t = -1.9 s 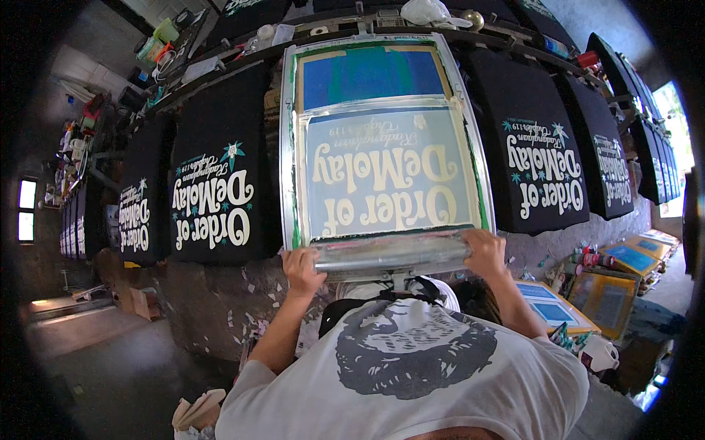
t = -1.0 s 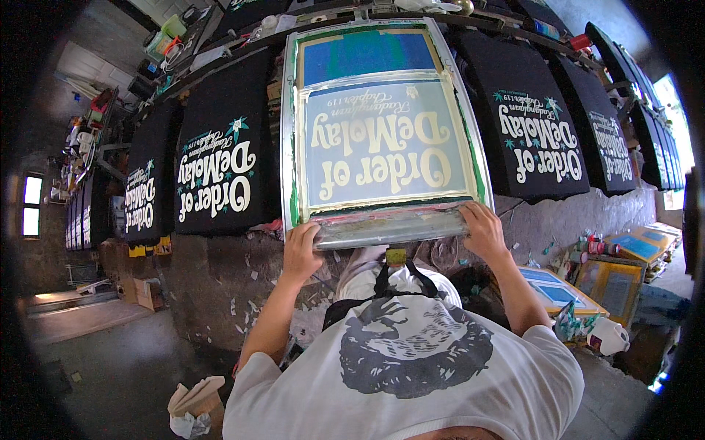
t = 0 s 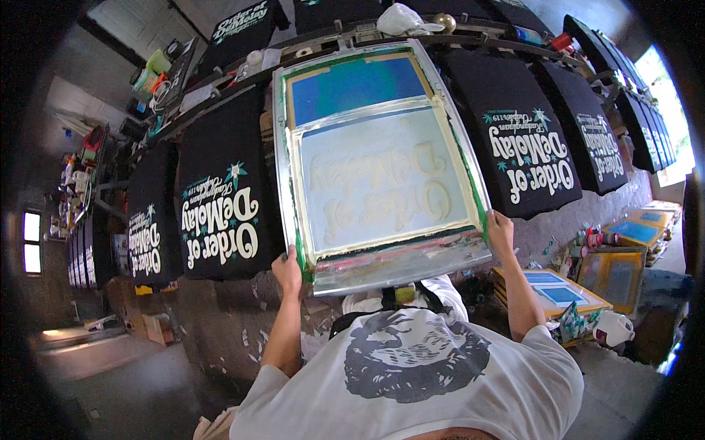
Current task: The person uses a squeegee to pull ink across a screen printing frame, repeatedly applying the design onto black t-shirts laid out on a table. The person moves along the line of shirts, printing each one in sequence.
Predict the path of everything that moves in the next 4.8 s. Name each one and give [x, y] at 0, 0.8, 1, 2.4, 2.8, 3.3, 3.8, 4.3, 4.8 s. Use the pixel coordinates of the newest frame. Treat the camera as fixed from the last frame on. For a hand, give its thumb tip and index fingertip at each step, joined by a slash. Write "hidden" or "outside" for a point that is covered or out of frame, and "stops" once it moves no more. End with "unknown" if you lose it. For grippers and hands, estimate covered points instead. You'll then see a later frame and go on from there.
aluminum screen printing frame: [374, 158] [472, 130] [497, 143] [502, 137] stops
metal-handled squeegee: [399, 264] [516, 242] [537, 240] [539, 223] [555, 221] [530, 160] [514, 98] [527, 147] [546, 188]
left hand: [292, 247]/[294, 255] [421, 222]/[420, 235] [454, 224]/[452, 236] [464, 208]/[456, 216] [514, 246]/[519, 228] [487, 175]/[493, 163] [469, 96]/[468, 93] [483, 153]/[483, 148] [503, 199]/[507, 193]
right hand: [490, 211]/[489, 211] [571, 198]/[567, 198] [584, 201]/[579, 203] [580, 188]/[576, 189] [584, 221]/[583, 205] [563, 160]/[561, 150] [551, 101]/[547, 98] [562, 148]/[561, 144] [578, 181]/[576, 176]

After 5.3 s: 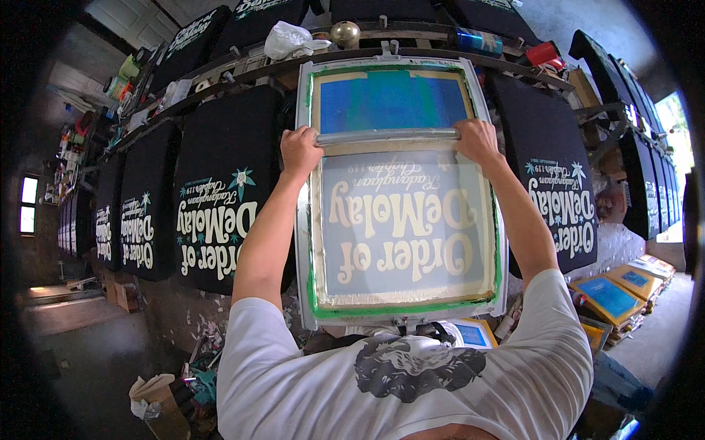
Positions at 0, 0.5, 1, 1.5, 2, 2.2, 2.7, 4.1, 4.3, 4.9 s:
aluminum screen printing frame: [400, 181] [400, 181] [400, 181] [400, 181] [400, 181] [400, 181] [400, 181] [425, 179] [465, 171] [537, 195]
metal-handled squeegee: [387, 139] [393, 241] [406, 217] [399, 158] [404, 300] [403, 303] [404, 301] [431, 310] [472, 300] [537, 295]
left hand: [314, 144]/[314, 138] [317, 261]/[319, 254] [325, 228]/[330, 221] [327, 164]/[328, 159] [334, 305]/[335, 302] [333, 309]/[336, 305] [330, 315]/[336, 309] [316, 274]/[322, 281] [364, 267]/[368, 279] [477, 276]/[472, 284]
right hand: [462, 139]/[458, 132] [468, 233]/[466, 226] [484, 215]/[482, 205] [478, 164]/[470, 154] [474, 298]/[474, 287] [474, 304]/[474, 294] [476, 308]/[475, 295] [532, 262]/[529, 257] [558, 254]/[555, 250] [597, 257]/[593, 258]

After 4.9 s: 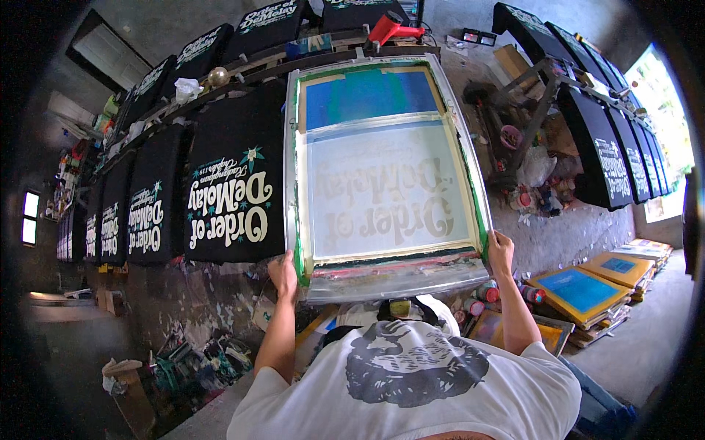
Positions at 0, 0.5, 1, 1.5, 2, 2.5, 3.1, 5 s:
aluminum screen printing frame: [381, 168] [392, 163] [389, 158] stops
metal-handled squeegee: [394, 279] [404, 266] [403, 263] [404, 260] [401, 239] [384, 123] [390, 164] [392, 156]
left hand: [289, 249]/[294, 259] [299, 235]/[300, 249] [302, 232]/[302, 246] [302, 260]/[302, 244] [331, 244]/[334, 232] [320, 132]/[323, 126] [319, 170]/[320, 165] [320, 166]/[322, 160]
right hand: [492, 231]/[490, 233] [498, 221]/[496, 221] [495, 217]/[493, 218] [486, 236]/[486, 220] [467, 231]/[464, 216] [449, 123]/[443, 115] [458, 163]/[455, 156] [461, 160]/[456, 151]

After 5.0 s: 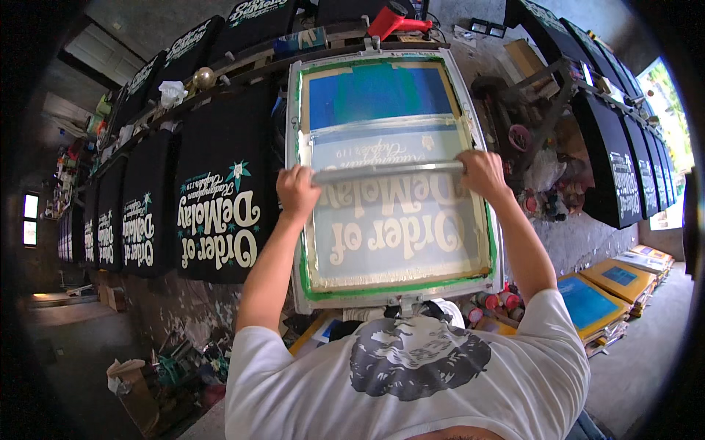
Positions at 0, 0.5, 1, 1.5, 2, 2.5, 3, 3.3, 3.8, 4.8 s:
aluminum screen printing frame: [392, 170] [392, 170] [392, 170] [392, 170] [390, 170] [388, 168] [395, 165] [467, 162] [560, 180] [605, 155]
metal-handled squeegee: [388, 172] [384, 167] [398, 284] [400, 280] [402, 275] [401, 280] [409, 295] [445, 292] [522, 271] [605, 228]
left hand: [307, 186]/[309, 180] [309, 180]/[311, 171] [324, 291]/[327, 290] [322, 293]/[325, 287] [292, 264]/[293, 263] [292, 255]/[298, 262] [289, 263]/[295, 269] [337, 233]/[341, 244] [469, 176]/[469, 190] [580, 183]/[575, 191]
right hand: [465, 177]/[460, 166] [460, 165]/[455, 156] [470, 281]/[468, 266] [474, 280]/[472, 265] [501, 243]/[502, 233] [500, 235]/[495, 237] [511, 245]/[505, 243] [548, 271]/[544, 266] [591, 284]/[584, 285] [637, 220]/[633, 219]

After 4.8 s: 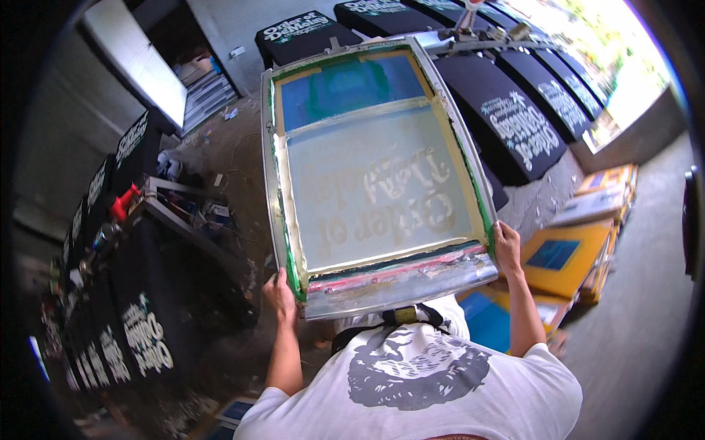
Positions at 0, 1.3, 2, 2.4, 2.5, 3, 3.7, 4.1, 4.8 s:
aluminum screen printing frame: [372, 167] [399, 165] stops
metal-handled squeegee: [399, 286] [457, 251] [459, 251] [464, 246] [458, 241] [388, 140] [409, 171] [455, 235] [384, 136]
left hand: [280, 269]/[288, 277] [350, 273]/[355, 281] [358, 283]/[355, 281] [407, 291]/[410, 275] [399, 280]/[402, 267] [331, 171]/[334, 164] [349, 201]/[350, 194] [394, 276]/[397, 269] [326, 164]/[328, 158]
right hand: [495, 223]/[490, 222] [508, 182]/[502, 184] [508, 187]/[505, 179] [512, 222]/[503, 208] [505, 214]/[497, 202] [440, 124]/[435, 120] [464, 147]/[456, 144] [501, 200]/[497, 196] [437, 117]/[431, 114]

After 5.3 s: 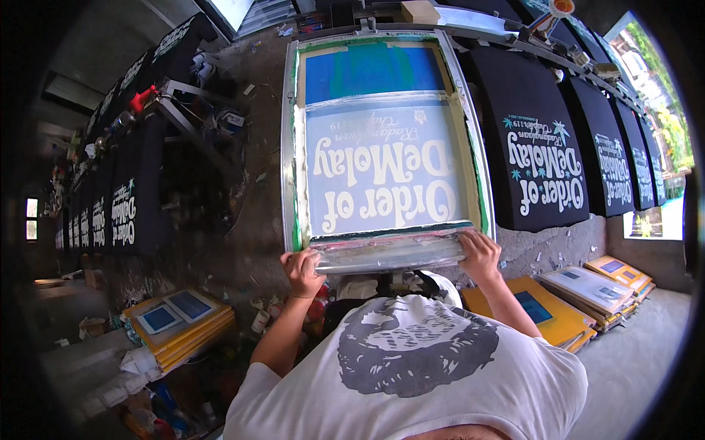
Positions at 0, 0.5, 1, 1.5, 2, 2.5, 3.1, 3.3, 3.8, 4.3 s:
metal-handled squeegee: [390, 253] [391, 257] [383, 164] [375, 96] [389, 206] [390, 263] [395, 259] stops
left hand: [315, 258]/[316, 255] [311, 267]/[316, 261] [310, 176]/[312, 170] [302, 102]/[305, 97] [310, 214]/[311, 207] [304, 273]/[309, 263] [286, 221]/[287, 230] [283, 222]/[284, 230] [285, 222]/[287, 233] [284, 220]/[287, 226]
right hand: [466, 247]/[463, 235] [470, 252]/[466, 239] [458, 167]/[453, 152] [449, 95]/[444, 89] [468, 204]/[463, 195] [469, 266]/[467, 245] [493, 202]/[493, 197] [469, 198]/[473, 178] [419, 203]/[415, 185] [502, 206]/[496, 220]

